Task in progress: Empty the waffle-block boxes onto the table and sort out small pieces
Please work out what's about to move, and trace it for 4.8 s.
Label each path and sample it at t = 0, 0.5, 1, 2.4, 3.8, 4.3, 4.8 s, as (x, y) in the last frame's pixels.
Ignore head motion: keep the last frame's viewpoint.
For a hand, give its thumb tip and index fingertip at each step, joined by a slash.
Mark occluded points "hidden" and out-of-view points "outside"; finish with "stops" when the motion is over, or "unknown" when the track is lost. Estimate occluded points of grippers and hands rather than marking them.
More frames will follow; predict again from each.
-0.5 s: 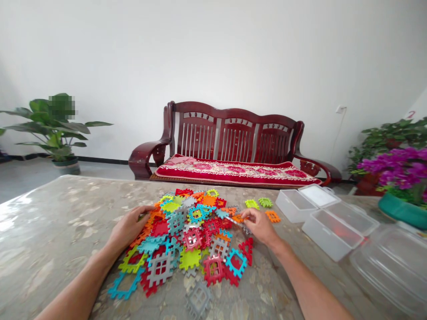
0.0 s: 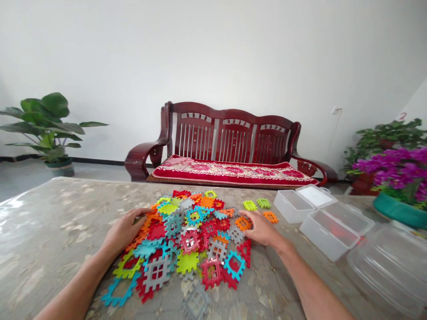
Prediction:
small orange waffle block: (244, 223) (264, 206) (270, 215) stops
small solid gray block: hidden hidden hidden hidden hidden (216, 242) (208, 228)
right hand: (248, 232)/(239, 213) (262, 213)/(262, 196) (270, 219)/(269, 205) (227, 251)/(219, 236) (219, 251)/(222, 239) (218, 240)/(218, 231) (223, 234)/(217, 233)

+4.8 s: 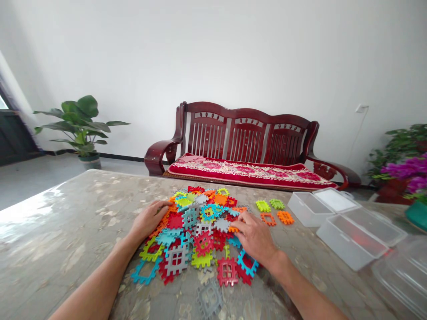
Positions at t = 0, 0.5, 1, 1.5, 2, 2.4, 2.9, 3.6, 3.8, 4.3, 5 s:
small orange lattice block: hidden (240, 211) (239, 219) (249, 214) (258, 219) (255, 219) (285, 214) stops
small solid orange block: (221, 199) (221, 199) (221, 199) (221, 199) (221, 199) (221, 199) (221, 199) (221, 199) (221, 199) (220, 199) (242, 206)
small solid gray block: (222, 224) (224, 224) (227, 243) stops
left hand: (168, 207)/(172, 206) (168, 207)/(172, 206) (168, 207)/(172, 205) (168, 207)/(172, 206) (168, 207)/(172, 205) (168, 207)/(171, 205) (168, 207)/(172, 206) (168, 207)/(172, 206) (168, 207)/(172, 205) (172, 204)/(177, 197) (172, 205)/(176, 199)
right hand: (237, 231)/(230, 229) (234, 228)/(231, 230) (241, 228)/(241, 229) (257, 215)/(253, 210) (258, 224)/(260, 213) (256, 223)/(258, 212) (286, 216)/(292, 206) (266, 219)/(261, 218) (259, 223)/(253, 225) (230, 207)/(226, 197) (245, 201)/(242, 207)

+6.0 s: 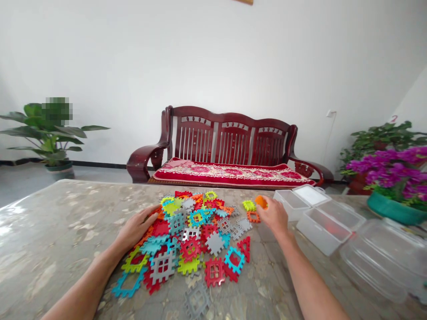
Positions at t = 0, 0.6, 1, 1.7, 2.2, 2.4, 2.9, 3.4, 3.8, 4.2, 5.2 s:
small solid orange block: (262, 202) (268, 211) stops
right hand: (259, 206)/(261, 198) (264, 213)/(271, 209) (249, 213)/(247, 208) (234, 215)/(228, 212) (236, 215)/(227, 207) (235, 216)/(228, 206) (231, 219)/(231, 210) (237, 219)/(232, 215) (234, 211)/(229, 208) (217, 206)/(219, 202) (224, 211)/(223, 208)

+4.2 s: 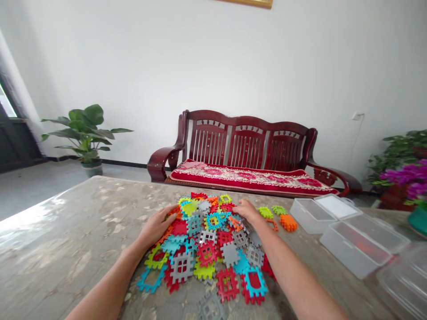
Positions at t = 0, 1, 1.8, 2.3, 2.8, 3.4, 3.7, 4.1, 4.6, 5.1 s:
small orange frame block: hidden (240, 210) (248, 209) (254, 233) (255, 233) (290, 220) stops
orange triangle block: (235, 223) (235, 223) (235, 223) (235, 223) (235, 223) (235, 223) (235, 223) (235, 223) (235, 223) (252, 218)
right hand: (232, 210)/(233, 206) (240, 217)/(239, 213) (251, 211)/(247, 208) (259, 239)/(251, 221) (253, 239)/(251, 224) (290, 219)/(294, 216) (287, 221)/(294, 217) (288, 224)/(295, 218) (247, 226)/(244, 218) (257, 222)/(251, 218)

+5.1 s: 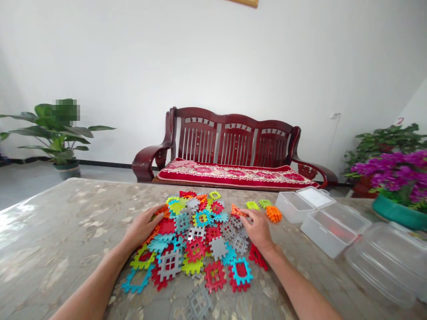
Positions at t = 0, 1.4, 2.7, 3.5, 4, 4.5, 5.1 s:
orange triangle block: (238, 212) hidden (241, 227) (239, 236) stops
small red frame block: (237, 214) (237, 214) (237, 214) (237, 214) (235, 212) (239, 206) (267, 211)
right hand: (243, 216)/(239, 212) (221, 258)/(218, 239) (244, 234)/(242, 221) (250, 221)/(242, 214) (237, 216)/(235, 216) (242, 212)/(242, 212) (267, 216)/(268, 215)

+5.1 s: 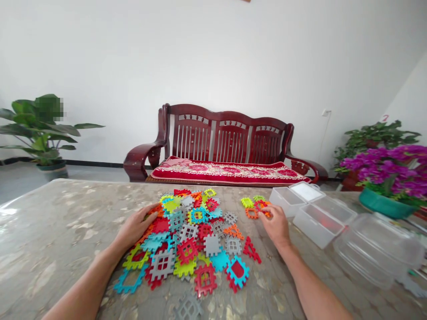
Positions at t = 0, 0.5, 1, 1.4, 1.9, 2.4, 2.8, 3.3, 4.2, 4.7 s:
small red frame block: (261, 206) (253, 209) (236, 205) (234, 205) (232, 204) (232, 204) (232, 204) (232, 203) hidden hidden
small red arch-window block: (211, 204) (211, 204) (211, 204) (211, 204) (211, 204) (211, 204) (218, 201) (223, 216) (235, 203) (235, 204)
right hand: (261, 211)/(262, 211) (254, 212)/(256, 212) (236, 208)/(237, 207) (235, 209)/(234, 210) (234, 207)/(231, 206) (219, 202)/(217, 199) (225, 202)/(221, 196) (225, 221)/(223, 211) (236, 205)/(236, 196) (263, 208)/(260, 200)

